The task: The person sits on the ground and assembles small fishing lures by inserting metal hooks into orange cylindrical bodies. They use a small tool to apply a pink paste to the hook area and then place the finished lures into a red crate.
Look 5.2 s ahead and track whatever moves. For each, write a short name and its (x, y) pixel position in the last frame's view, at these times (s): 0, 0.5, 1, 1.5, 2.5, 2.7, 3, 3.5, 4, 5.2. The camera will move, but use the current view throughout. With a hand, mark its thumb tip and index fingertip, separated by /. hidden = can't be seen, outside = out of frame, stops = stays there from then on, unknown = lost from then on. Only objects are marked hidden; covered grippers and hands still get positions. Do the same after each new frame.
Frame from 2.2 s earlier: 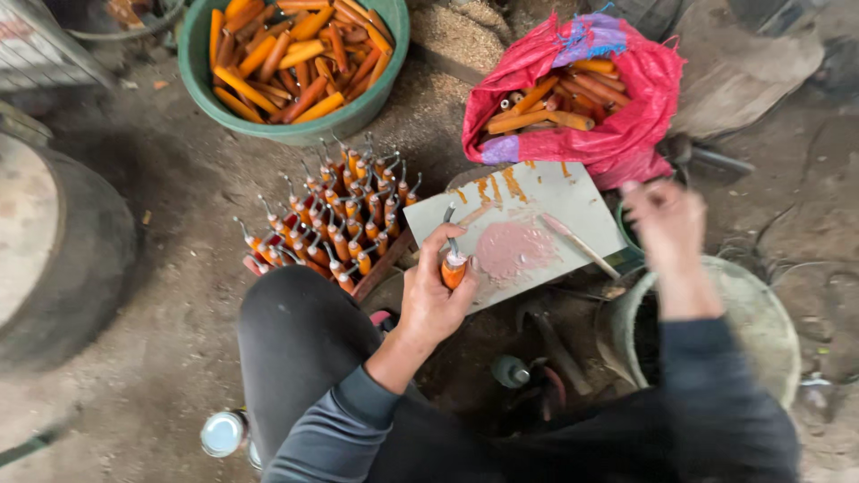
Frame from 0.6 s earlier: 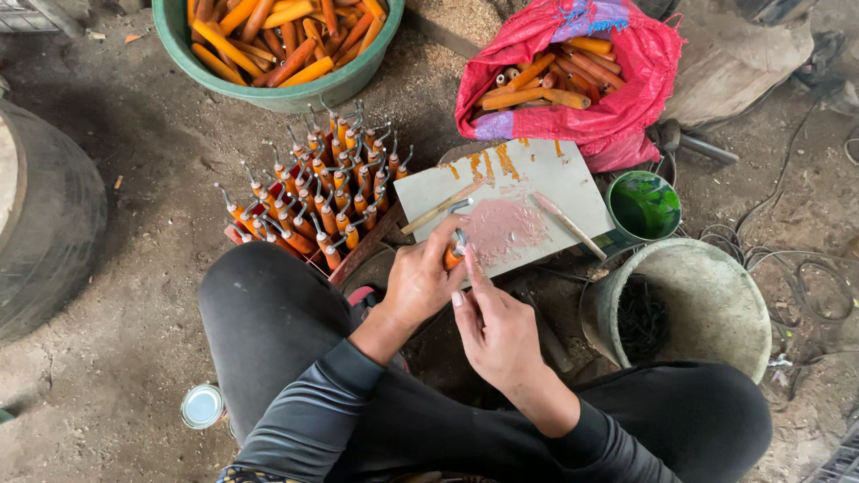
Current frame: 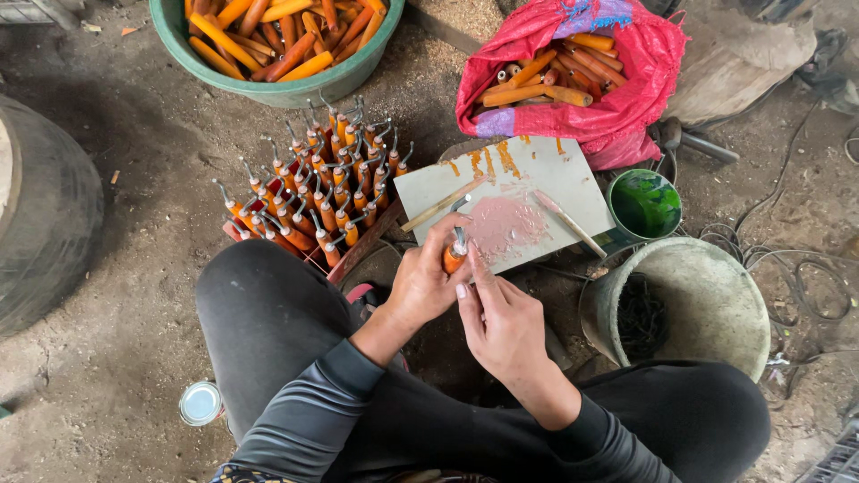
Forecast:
orange lure with metal hook: (455, 255) (456, 255) (453, 255) (458, 263) (463, 267) (462, 266) (462, 265) (461, 265) (456, 259) (472, 221)
left hand: (476, 259)/(459, 216) (472, 264)/(461, 216) (474, 261)/(462, 215) (479, 273)/(473, 223) (481, 274)/(478, 228) (481, 277)/(476, 227) (483, 279)/(476, 226) (481, 277)/(473, 227) (475, 268)/(465, 222) (451, 212)/(430, 181)
right hand: (463, 287)/(472, 241) (473, 284)/(474, 242) (473, 281)/(471, 248) (469, 282)/(463, 256) (470, 275)/(475, 252) (472, 274)/(475, 249) (472, 276)/(473, 252) (471, 275)/(474, 250) (461, 277)/(470, 246) (505, 233)/(457, 255)

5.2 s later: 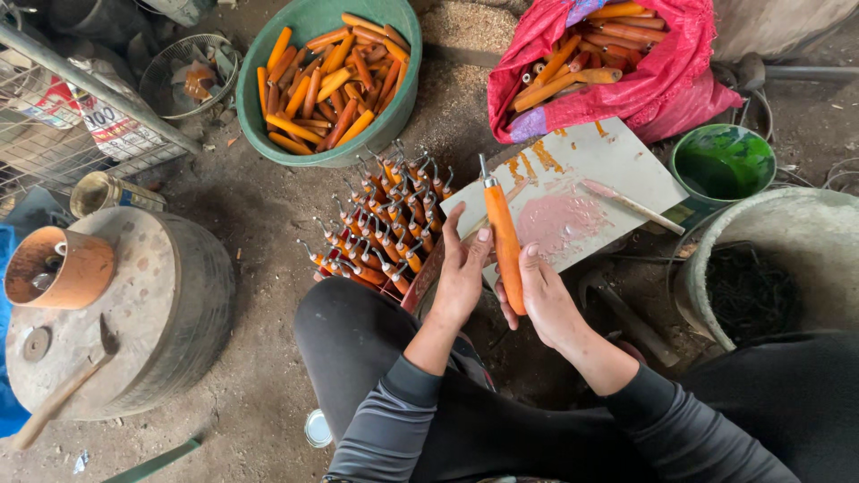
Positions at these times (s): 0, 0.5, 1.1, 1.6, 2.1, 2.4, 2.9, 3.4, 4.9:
orange lure with metal hook: (503, 239) (400, 214) (357, 293) (382, 298) hidden hidden hidden hidden hidden
small clear bottle: hidden hidden hidden hidden hidden hidden (574, 349) (571, 310) (604, 211)
left hand: (483, 234)/(465, 209) (404, 218)/(396, 206) (361, 294)/(343, 286) (389, 299)/(377, 290) (395, 300)/(375, 294) (391, 314)/(366, 307) (365, 218)/(345, 204) (566, 298)/(566, 268) (561, 130)/(556, 152)
right hand: (535, 245)/(499, 274) (478, 288)/(489, 281) (556, 285)/(551, 271) (593, 309)/(585, 300) (569, 300)/(558, 287) (529, 312)/(522, 301) (585, 371)/(569, 319) (561, 325)/(576, 289) (585, 230)/(595, 180)

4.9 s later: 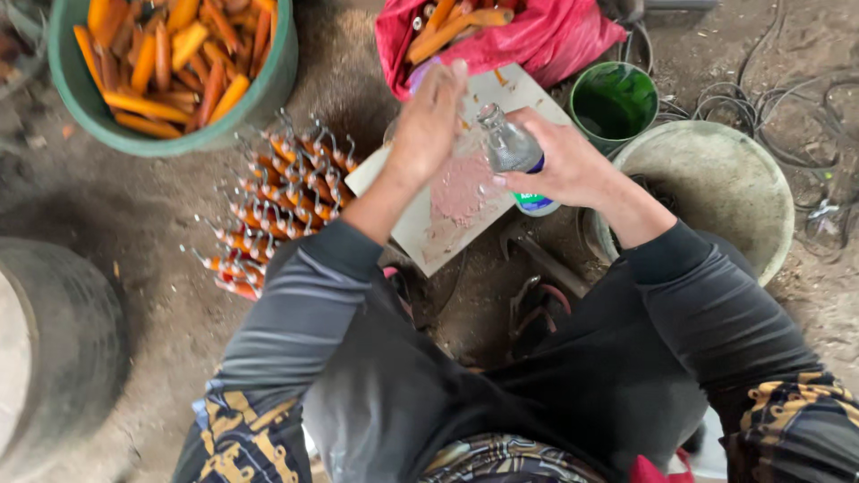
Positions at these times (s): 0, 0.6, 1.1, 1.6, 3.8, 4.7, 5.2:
small clear bottle: (517, 161) (503, 160) (498, 155) (497, 151) (277, 370) hidden hidden
left hand: (459, 70)/(458, 99) (444, 85)/(432, 86) (448, 98)/(441, 94) (463, 106)/(456, 102) (271, 365)/(259, 359) (259, 367)/(258, 379) (118, 233)/(112, 224)
right hand: (501, 186)/(504, 127) (492, 183)/(495, 136) (490, 182)/(498, 135) (486, 176)/(497, 127) (478, 189)/(491, 152) (531, 170)/(536, 160) (523, 172)/(526, 158)

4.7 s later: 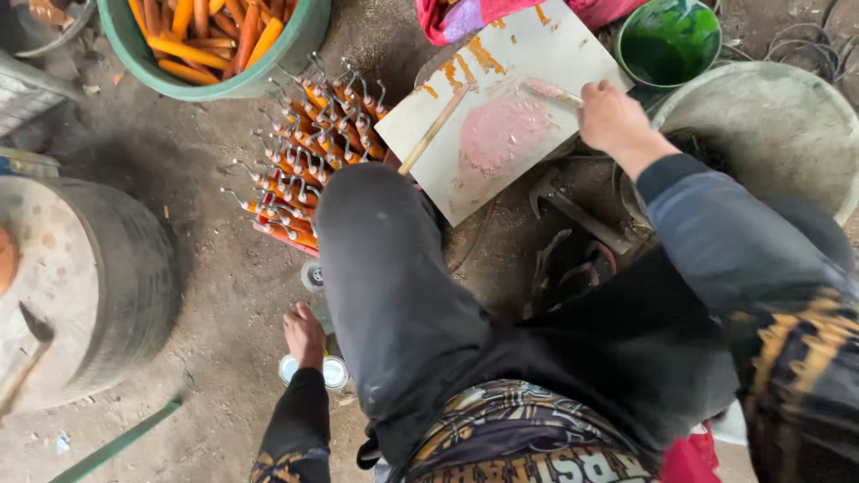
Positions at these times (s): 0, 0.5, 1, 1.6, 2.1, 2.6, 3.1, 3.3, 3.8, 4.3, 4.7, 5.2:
pink-tipped mixing stick: (556, 95) (560, 94) (569, 103) (553, 121) (523, 156) (542, 142) (545, 142) (517, 172) (534, 144) (504, 151) (559, 118) (522, 146)
left hand: (297, 302)/(296, 312) (163, 164)/(156, 154) (434, 172)/(437, 182) (439, 172)/(431, 168) (454, 185)/(464, 191) stops
right hand: (585, 110)/(592, 98) (574, 113)/(580, 96) (576, 125)/(583, 120) (552, 140)/(560, 142) (526, 168)/(536, 172) (533, 161)/(543, 169) (536, 166)/(541, 171) (524, 184)/(533, 191) (533, 163)/(542, 170) (511, 168)/(521, 171) (550, 138)/(556, 150) (526, 147)/(532, 153)

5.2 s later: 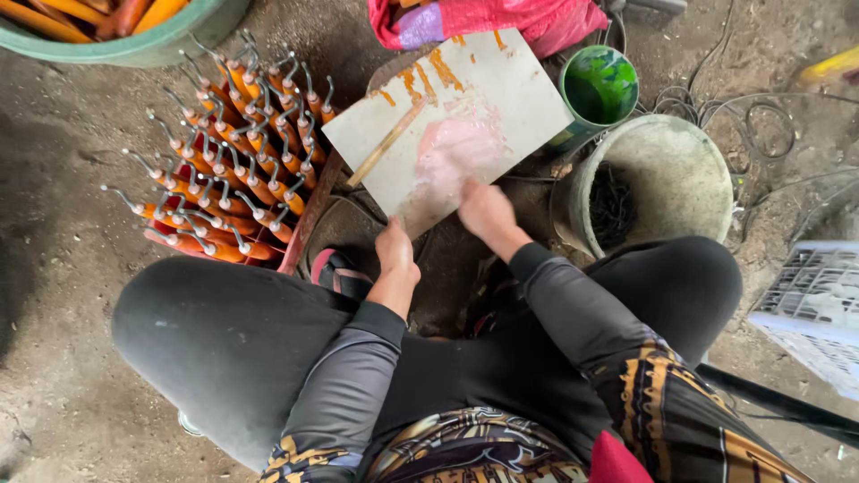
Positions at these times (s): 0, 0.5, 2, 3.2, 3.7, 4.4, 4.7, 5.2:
pink-tipped mixing stick: (463, 176) (428, 179) (483, 160) (475, 165) (470, 174) (503, 151) (484, 153) (492, 153)
left hand: (391, 212)/(403, 216) (392, 211)/(406, 219) (391, 211)/(407, 216) (392, 213)/(407, 217) (395, 211)/(408, 216) (408, 223)/(407, 221) stops
right hand: (468, 177)/(471, 183) (442, 193)/(444, 193) (480, 181)/(483, 191) (480, 180)/(489, 185) (484, 202)/(477, 173) (510, 179)/(513, 164) (494, 180)/(492, 162) (501, 177)/(498, 169)

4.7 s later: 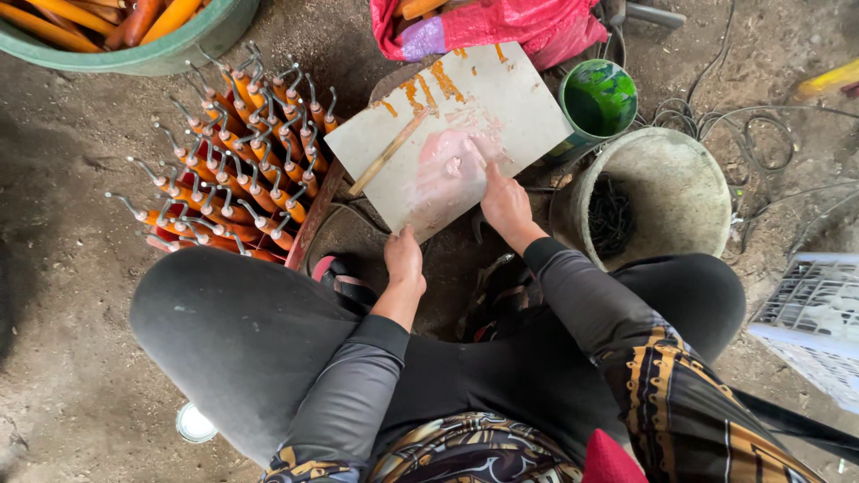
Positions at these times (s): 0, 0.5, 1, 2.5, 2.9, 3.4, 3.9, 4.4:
pink-tipped mixing stick: (482, 161) (489, 161) (476, 158) (451, 148) (440, 168) (484, 150) (466, 158) (468, 165)
right hand: (491, 187)/(490, 170) (498, 184)/(495, 177) (486, 177)/(485, 162) (476, 174)/(467, 163) (475, 183)/(462, 169) (494, 178)/(489, 167) (481, 180)/(481, 174) (490, 186)/(488, 172)

